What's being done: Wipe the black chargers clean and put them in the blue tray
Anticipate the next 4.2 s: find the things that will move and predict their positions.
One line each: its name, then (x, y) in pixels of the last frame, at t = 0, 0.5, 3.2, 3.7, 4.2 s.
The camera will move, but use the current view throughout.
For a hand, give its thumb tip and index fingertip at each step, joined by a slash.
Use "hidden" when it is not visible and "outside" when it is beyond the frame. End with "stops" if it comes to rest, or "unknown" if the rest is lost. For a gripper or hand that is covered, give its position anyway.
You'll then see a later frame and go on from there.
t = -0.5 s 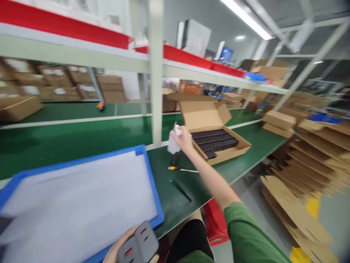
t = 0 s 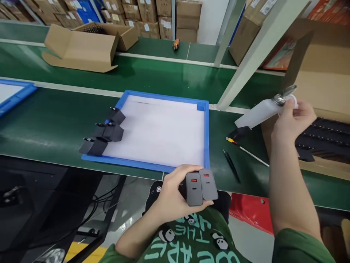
white wiping cloth: (293, 102) (209, 142) hidden (234, 159) (223, 157)
left hand: (212, 201)/(203, 169) (213, 196)/(204, 171) (197, 240)/(203, 170) (218, 208)/(212, 171) (213, 202)/(209, 169)
right hand: (293, 96)/(283, 98) (224, 167)/(217, 152) unknown

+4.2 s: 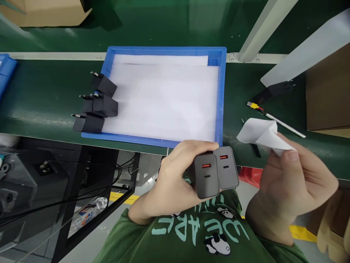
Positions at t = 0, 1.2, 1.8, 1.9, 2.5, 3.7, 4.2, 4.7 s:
white wiping cloth: (264, 134) (259, 130) (241, 128) stops
black USB charger: (207, 175) (200, 141) (204, 141) (207, 156) (208, 185) (198, 174) (212, 175) (196, 162)
black USB charger: (226, 167) (222, 139) (245, 143) (258, 167) hidden (237, 182) (253, 175) (265, 171)
left hand: (226, 188)/(223, 149) (219, 158)/(222, 120) (237, 171)/(230, 111) (252, 196)/(235, 129) (255, 228)/(245, 155) (244, 236)/(230, 146) (245, 202)/(233, 145) (231, 213)/(211, 138)
right hand: (279, 151)/(290, 136) (269, 134)/(265, 124) (233, 142)/(230, 132) (242, 148)/(240, 135) (260, 205)/(287, 168) (216, 193)/(237, 139) unknown

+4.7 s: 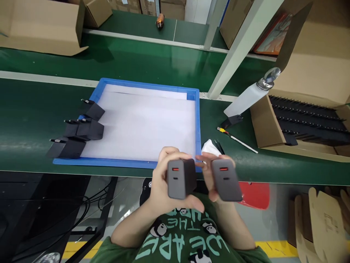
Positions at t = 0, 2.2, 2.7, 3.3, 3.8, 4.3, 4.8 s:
white wiping cloth: (210, 148) hidden hidden (237, 177) (234, 175) (231, 178) (228, 179)
black USB charger: (180, 178) (184, 162) (181, 166) (184, 177) (195, 174) (205, 199) (200, 205)
black USB charger: (226, 180) (243, 155) stops
left hand: (207, 216)/(190, 158) (188, 175)/(185, 156) (187, 179)/(179, 160) (178, 183)/(182, 161) (187, 184)/(189, 148) unknown

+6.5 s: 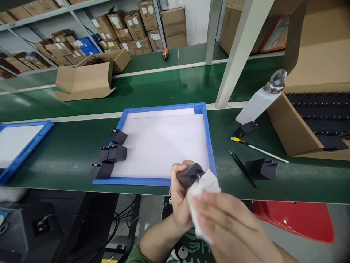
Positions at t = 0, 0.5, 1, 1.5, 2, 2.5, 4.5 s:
white wiping cloth: hidden (207, 198) (207, 195) (208, 189) (212, 189) (215, 189) hidden
black USB charger: hidden (197, 180) (193, 177) (194, 178) (195, 185) (200, 187) (193, 201)

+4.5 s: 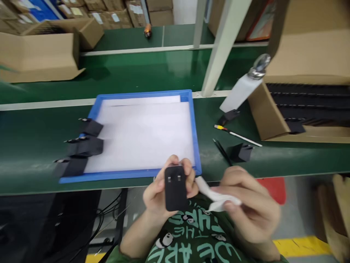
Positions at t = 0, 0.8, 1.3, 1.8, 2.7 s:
black USB charger: (176, 188) (192, 171) (190, 178) (184, 189) (181, 199)
left hand: (166, 181)/(177, 166) (185, 163)/(190, 157) (179, 171)/(187, 161) (174, 185)/(182, 165) (167, 204)/(180, 170)

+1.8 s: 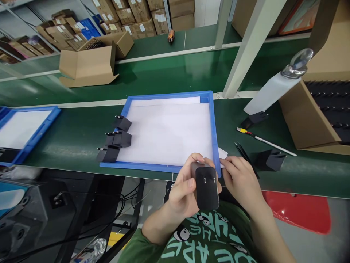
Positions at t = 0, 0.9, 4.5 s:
black USB charger: (205, 186) (203, 194) (197, 180)
left hand: (197, 181)/(203, 164) (191, 197)/(202, 168) (180, 167)/(194, 159)
right hand: (224, 165)/(218, 161) (224, 166)/(218, 162) (243, 157)/(242, 155)

